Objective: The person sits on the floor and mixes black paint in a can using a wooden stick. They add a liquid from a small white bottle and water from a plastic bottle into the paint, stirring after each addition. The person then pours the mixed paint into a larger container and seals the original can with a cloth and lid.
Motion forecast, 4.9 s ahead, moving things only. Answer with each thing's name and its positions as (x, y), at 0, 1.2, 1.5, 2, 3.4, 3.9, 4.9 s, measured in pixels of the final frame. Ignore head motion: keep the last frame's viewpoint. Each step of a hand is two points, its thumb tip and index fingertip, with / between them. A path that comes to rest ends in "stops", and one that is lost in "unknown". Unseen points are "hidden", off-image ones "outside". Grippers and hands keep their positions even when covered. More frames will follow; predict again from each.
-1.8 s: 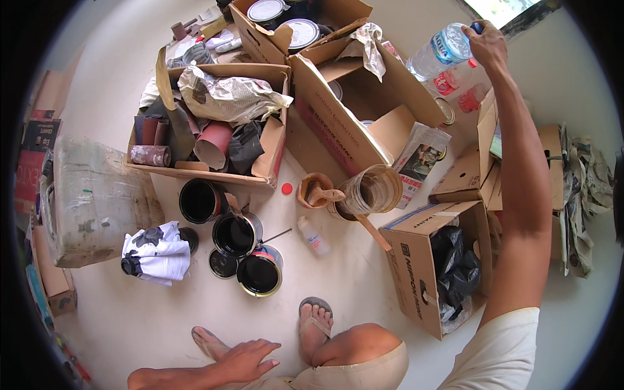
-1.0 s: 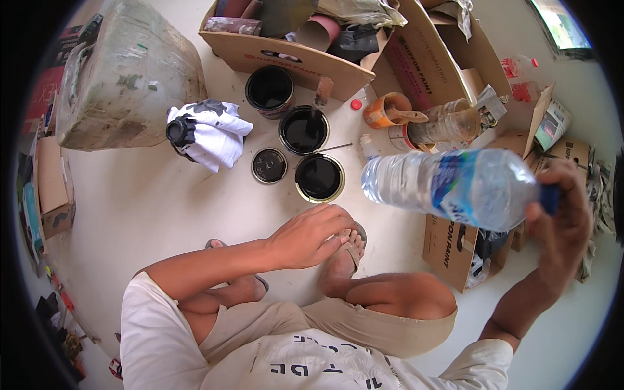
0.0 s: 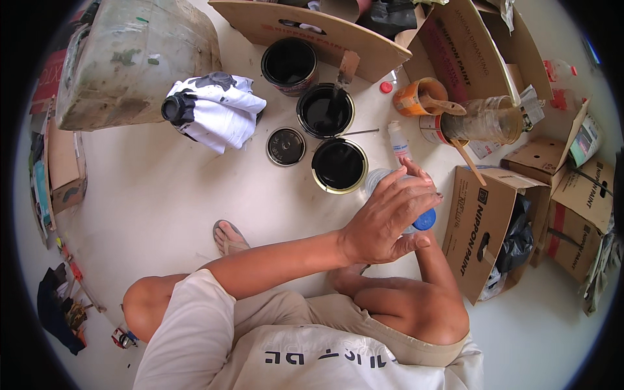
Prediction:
clear Aqua water bottle: (382, 187) (380, 178) (381, 173) (376, 155) (385, 152) stops
blue bottle cap: (424, 218) (379, 167) (385, 163) hidden (197, 258) (196, 259) (202, 261)
left hand: (430, 240)/(438, 197) (386, 187)/(355, 153) (369, 184)/(377, 148) (338, 106)/(301, 127) (215, 265)/(198, 266) (214, 264)/(196, 267) (220, 267)/(206, 267)
right hand: (383, 214)/(415, 165) (358, 202)/(386, 154) (362, 198)/(386, 147) (369, 182)/(384, 130) (389, 169)/(397, 124) stops

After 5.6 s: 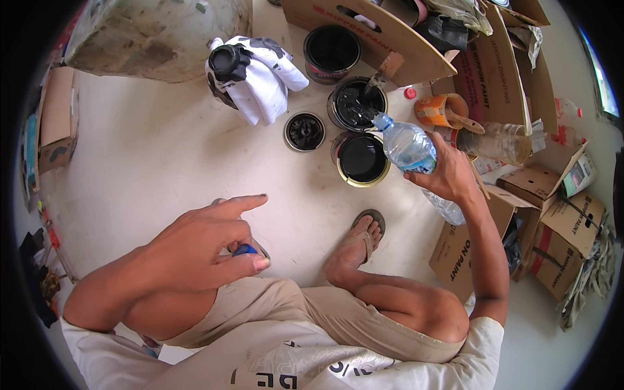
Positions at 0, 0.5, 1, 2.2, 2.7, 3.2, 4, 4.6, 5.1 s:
clear Aqua water bottle: (415, 158) (416, 156) (414, 154) (471, 195) (447, 188) stops
blue bottle cap: (245, 252) (370, 151) (367, 133) (500, 216) (512, 224) stops
flat wooden stirring stick: (384, 72) (384, 72) (384, 72) (384, 72) (384, 72) (384, 72) (373, 108) (391, 92) (398, 87)
left hand: (265, 259)/(243, 249) (387, 160)/(351, 162) (375, 140)/(359, 135) (474, 301)/(494, 289) (465, 316)/(476, 305) (291, 329)/(309, 284) (287, 311)/(312, 262) (266, 315)/(284, 270) (262, 316)/(281, 270)
right hand: (411, 176)/(425, 135) (410, 176)/(424, 135) (408, 176)/(423, 134) (442, 190)/(480, 192) (474, 243)/(505, 244) (395, 95)/(406, 77) (368, 109)/(367, 106) (376, 99)/(379, 97) (376, 92)/(377, 88)

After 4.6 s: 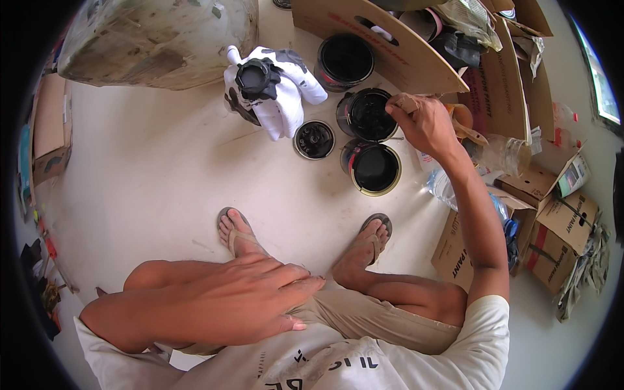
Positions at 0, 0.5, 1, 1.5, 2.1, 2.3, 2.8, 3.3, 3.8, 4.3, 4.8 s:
right hand: (389, 111)/(392, 108) (390, 104)/(390, 99) (384, 105)/(381, 99) (382, 111)/(380, 107) (391, 102)/(391, 98) (382, 111)/(382, 106) (390, 105)/(390, 101) (385, 104)/(386, 101) (382, 110)/(380, 104) (390, 107)/(390, 105) (393, 100)/(393, 96)

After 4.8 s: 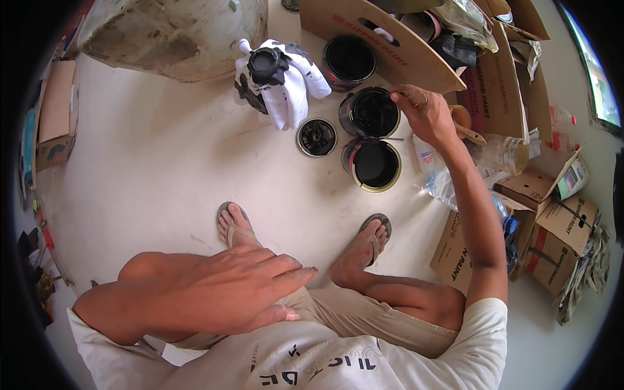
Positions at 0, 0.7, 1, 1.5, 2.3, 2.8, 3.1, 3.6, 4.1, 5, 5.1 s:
white cloth with black stains: (280, 83) (280, 83) (280, 83) (280, 83) (304, 114) (314, 123) (314, 118) (326, 113) (312, 120) (308, 119) (306, 122)
black ring cap: (264, 62) (264, 62) (264, 62) (264, 62) (285, 77) (282, 85) (299, 70) (299, 77) (299, 84) (294, 83) (280, 86)
left hand: (295, 320)/(306, 273) (294, 319)/(304, 274) (294, 316)/(305, 268) (261, 136)/(224, 60) (302, 107)/(306, 60) (311, 113)/(317, 66) (327, 95)/(316, 53) (331, 86)/(324, 63) (332, 105)/(327, 72) (323, 106)/(328, 61) (323, 108)/(328, 64)
right hand: (392, 98)/(391, 95) (391, 96)/(395, 95) (385, 101)/(394, 104) (348, 93)/(357, 79) (278, 97)/(301, 71) (301, 109)/(307, 86) (289, 88)/(322, 61) (304, 81)/(334, 64) (310, 103)/(318, 74) (326, 99)/(313, 80) (325, 96)/(293, 75)

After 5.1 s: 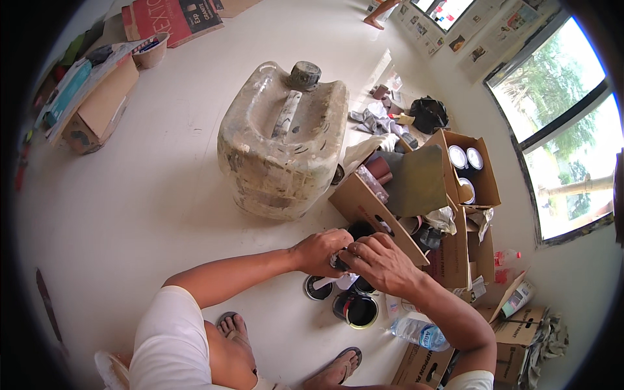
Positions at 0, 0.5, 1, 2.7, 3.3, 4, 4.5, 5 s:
flat wooden stirring stick: hidden (372, 250) (372, 250) (372, 250) (372, 250) (372, 250) (372, 250) (397, 256)
open can of black paint: (364, 286) (364, 286) (364, 286) (364, 286) (364, 286) (364, 286) (360, 274) (365, 272)
white cloth with black stains: (336, 279) (347, 265) (347, 257) (332, 269) (325, 268) (344, 265) (332, 259) (332, 247)
black ring cap: (340, 260) (326, 143) (322, 149) (322, 149) (322, 149) (322, 149) (322, 149) hidden
left hand: (342, 271)/(354, 245) (346, 274)/(354, 241) (342, 280)/(347, 237) (333, 255)/(344, 239) (322, 256)/(341, 231) (344, 263)/(345, 228) (339, 263)/(351, 232) (335, 259)/(348, 217)
right hand: (357, 269)/(346, 255) (319, 150)/(326, 121) (373, 248)/(376, 228) (292, 320)/(288, 308) (338, 296)/(340, 281) (365, 291)/(368, 271) (349, 292)/(373, 255) (357, 288)/(381, 255)

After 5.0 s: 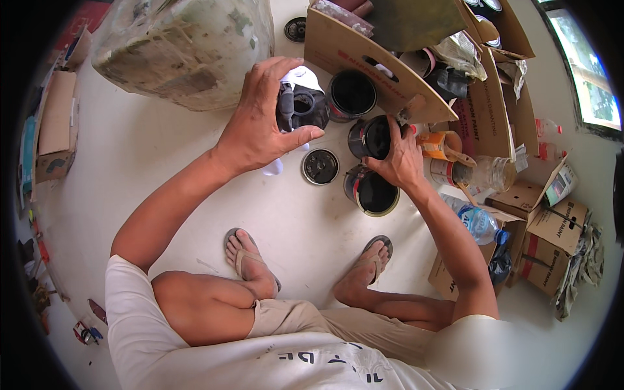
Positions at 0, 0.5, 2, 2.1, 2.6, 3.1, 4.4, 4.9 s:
flat wooden stirring stick: (410, 110) (409, 112) (365, 25) (357, 22) (336, 17) (328, 14) (335, 6) (342, 4)
open can of black paint: (374, 138) (374, 138) (355, 113) (351, 113) (349, 111) (350, 109) (353, 107) (355, 106)
white cloth with black stains: (297, 112) (304, 107) (282, 110) stops
left hand: (311, 128)/(303, 61) (318, 132)/(317, 69) (368, 185)/(344, 124) (368, 185)/(344, 122) (369, 184)/(349, 120) (381, 186)/(359, 128) (380, 189)/(368, 118) (383, 191)/(371, 114)
right hand: (371, 162)/(392, 113) (369, 162)/(394, 113) (378, 154)/(384, 51) (374, 151)/(380, 49) (374, 148)/(370, 44) (374, 149)/(369, 45) (386, 146)/(381, 44) (391, 148)/(383, 38)

